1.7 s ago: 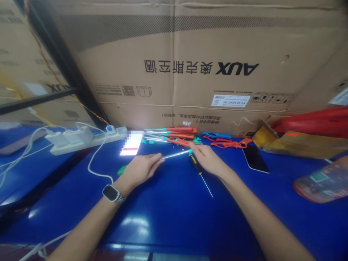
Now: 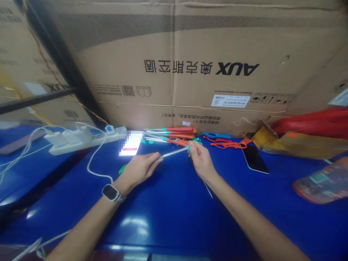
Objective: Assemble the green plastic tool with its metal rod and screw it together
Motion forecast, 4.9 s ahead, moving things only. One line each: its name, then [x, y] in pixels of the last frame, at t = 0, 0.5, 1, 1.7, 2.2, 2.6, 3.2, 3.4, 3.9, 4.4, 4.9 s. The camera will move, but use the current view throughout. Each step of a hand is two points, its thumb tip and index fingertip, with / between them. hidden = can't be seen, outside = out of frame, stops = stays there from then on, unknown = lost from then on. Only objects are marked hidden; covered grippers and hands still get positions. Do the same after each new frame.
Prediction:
green plastic lighter with metal rod: [156, 159] [156, 160] [156, 162] [162, 160] [162, 162] [163, 162] [170, 156] [172, 157] [171, 158] [171, 157] [167, 157]
small green plastic collar: [188, 148] [189, 153] [180, 155] [167, 158] [162, 162] [163, 163] [173, 154] [174, 155] [173, 156] [175, 152] [171, 151]
left hand: [162, 161]/[158, 164] [160, 162]/[157, 164] [163, 164]/[158, 168] [163, 163]/[164, 159] [162, 167]/[165, 158] [166, 164]/[167, 157] [164, 164]/[160, 165] [164, 166]/[161, 167] [169, 166]/[164, 171] [173, 166]/[167, 175] [173, 162]/[165, 174]
right hand: [189, 142]/[192, 154] [190, 142]/[200, 157] [184, 149]/[193, 160] [163, 161]/[168, 160] [163, 161]/[163, 160] [161, 159]/[163, 161] [174, 149]/[175, 150] [173, 149]/[176, 153] [170, 150]/[177, 155] [176, 147]/[180, 150] [170, 144]/[177, 152]

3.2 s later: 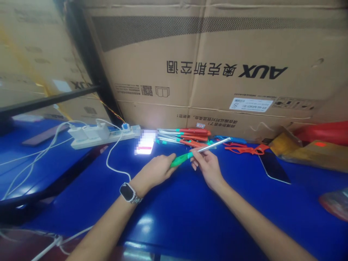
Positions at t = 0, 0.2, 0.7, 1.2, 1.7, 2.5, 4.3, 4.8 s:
left hand: [179, 165]/[174, 166] [178, 166]/[175, 167] [184, 167]/[178, 171] [190, 167]/[183, 176] [191, 164]/[180, 175] [193, 165]/[179, 175] [199, 169]/[190, 172] [191, 165]/[190, 165]
right hand: [193, 151]/[192, 151] [190, 151]/[193, 154] [189, 151]/[194, 156] [196, 148]/[197, 152] [189, 145]/[195, 154] [188, 140]/[199, 156] [185, 143]/[181, 159] [191, 141]/[184, 148]

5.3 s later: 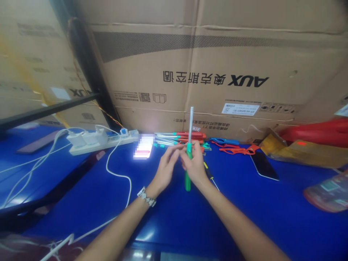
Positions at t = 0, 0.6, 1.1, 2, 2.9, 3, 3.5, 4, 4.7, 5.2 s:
green plastic lighter with metal rod: [189, 153] [181, 157] [181, 162] [182, 154] [177, 157] [179, 157] [180, 150] [174, 147] [183, 150] [182, 151]
small green plastic collar: [190, 146] [177, 150] [178, 148] [179, 146] [175, 153] [177, 154] [177, 143] [174, 140] [178, 137] [178, 137]
left hand: [179, 151]/[184, 147] [181, 132]/[180, 148] [185, 140]/[179, 159] [179, 141]/[180, 144] [176, 138]/[176, 151] [177, 140]/[178, 152] [176, 138]/[185, 145] [183, 145]/[180, 146] [186, 148]/[187, 155] [182, 143]/[187, 149]
right hand: [179, 149]/[184, 148] [181, 159]/[181, 166] [180, 161]/[180, 171] [182, 166]/[185, 157] [181, 167]/[179, 166] [181, 168]/[179, 165] [182, 166]/[180, 154] [183, 167]/[184, 165] [181, 162]/[182, 166] [178, 164]/[177, 170]

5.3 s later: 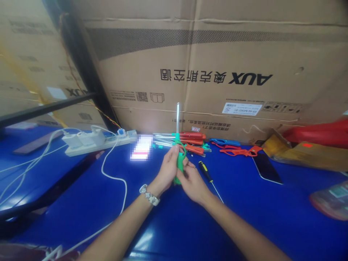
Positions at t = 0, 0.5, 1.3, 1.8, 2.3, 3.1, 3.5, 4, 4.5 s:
green plastic lighter with metal rod: [179, 152] [187, 162] [185, 164] [180, 166] [182, 165] [184, 167] [184, 167] [192, 168] [192, 168]
black and yellow screwdriver: [210, 181] [210, 181] [210, 181] [210, 181] [215, 181] [199, 147] [199, 154] [194, 146] [196, 147]
small green plastic collar: [178, 137] [192, 159] [189, 161] [187, 161] [188, 163] [193, 165] [192, 165] [201, 167] hidden
left hand: [180, 143]/[183, 152] [186, 165]/[180, 174] [186, 167]/[183, 175] [186, 173]/[180, 168] [186, 171]/[187, 162] [175, 176]/[175, 161] [166, 178]/[167, 165] [175, 175]/[174, 159] [173, 159]/[171, 154]
right hand: [174, 170]/[178, 178] [192, 147]/[198, 164] [188, 152]/[191, 167] [184, 150]/[190, 168] [204, 175]/[212, 177] [194, 140]/[199, 141] [197, 148]/[201, 149] [193, 142]/[194, 143] [193, 142]/[193, 144]

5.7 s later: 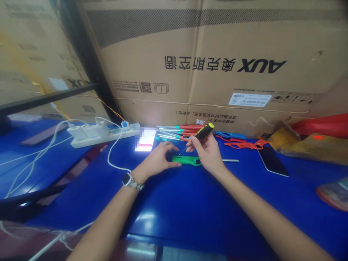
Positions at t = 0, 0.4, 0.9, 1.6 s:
black and yellow screwdriver: [197, 138] [179, 139] stops
right hand: [191, 137]/[193, 137] [173, 138]/[177, 138] stops

